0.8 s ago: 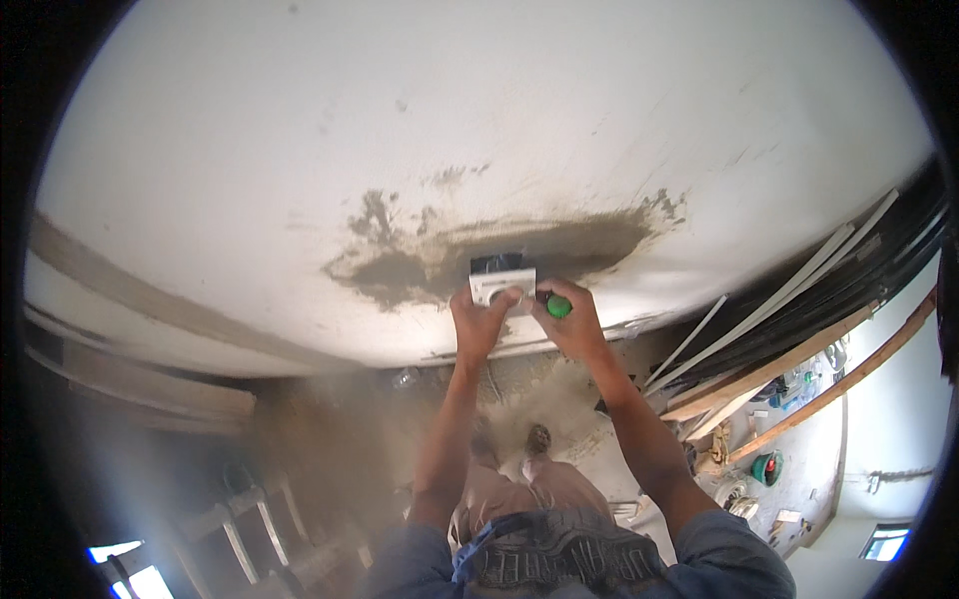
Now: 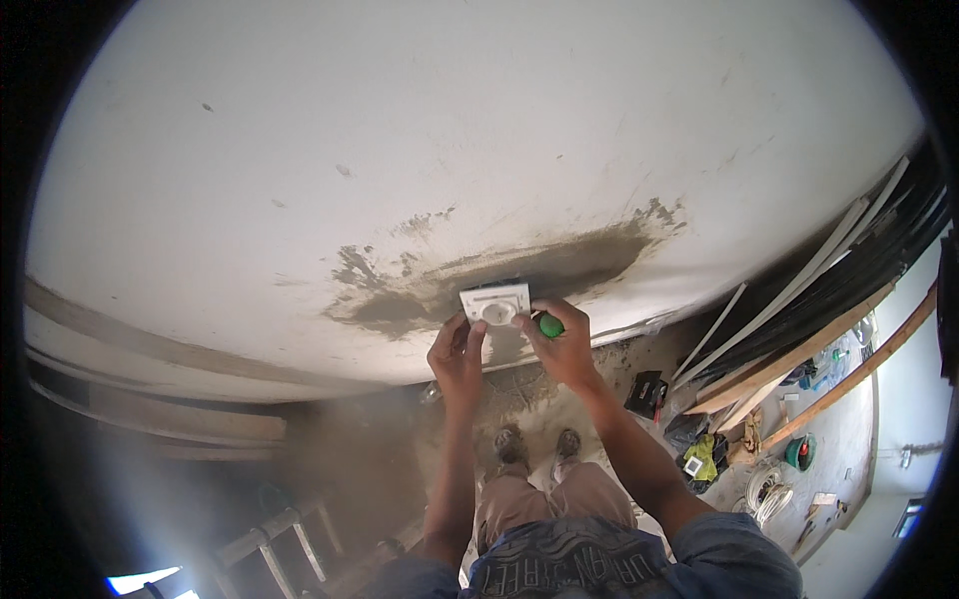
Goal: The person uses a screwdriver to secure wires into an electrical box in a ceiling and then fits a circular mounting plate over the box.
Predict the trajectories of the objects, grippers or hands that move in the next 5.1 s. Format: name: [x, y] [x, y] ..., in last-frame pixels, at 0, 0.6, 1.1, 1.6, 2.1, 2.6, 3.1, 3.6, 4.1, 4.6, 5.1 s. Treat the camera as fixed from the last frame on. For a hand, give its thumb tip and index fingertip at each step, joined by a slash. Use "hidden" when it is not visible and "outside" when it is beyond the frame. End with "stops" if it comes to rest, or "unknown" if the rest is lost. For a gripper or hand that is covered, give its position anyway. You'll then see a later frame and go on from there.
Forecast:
white electrical socket plate: [496, 305] [497, 299] [496, 300] [498, 304] [500, 302] [501, 300] [497, 298] [495, 294] [496, 284] stops
green-handled screwdriver: [548, 323] [550, 310] [549, 315] [551, 312] [540, 316] [544, 313] stops
left hand: [483, 326]/[473, 312] [482, 317]/[471, 309] [478, 316]/[465, 310] [486, 320]/[468, 304] [486, 315]/[478, 295] [482, 316]/[468, 301] [473, 313]/[472, 314] [472, 304]/[475, 318] [473, 298]/[489, 305] stops
right hand: [521, 318]/[531, 309] [520, 306]/[533, 299] [517, 311]/[531, 296] [521, 315]/[534, 296] [512, 313]/[527, 301] [516, 312]/[530, 302] [513, 308]/[528, 300] [514, 306]/[532, 296] [514, 296]/[537, 299] stops

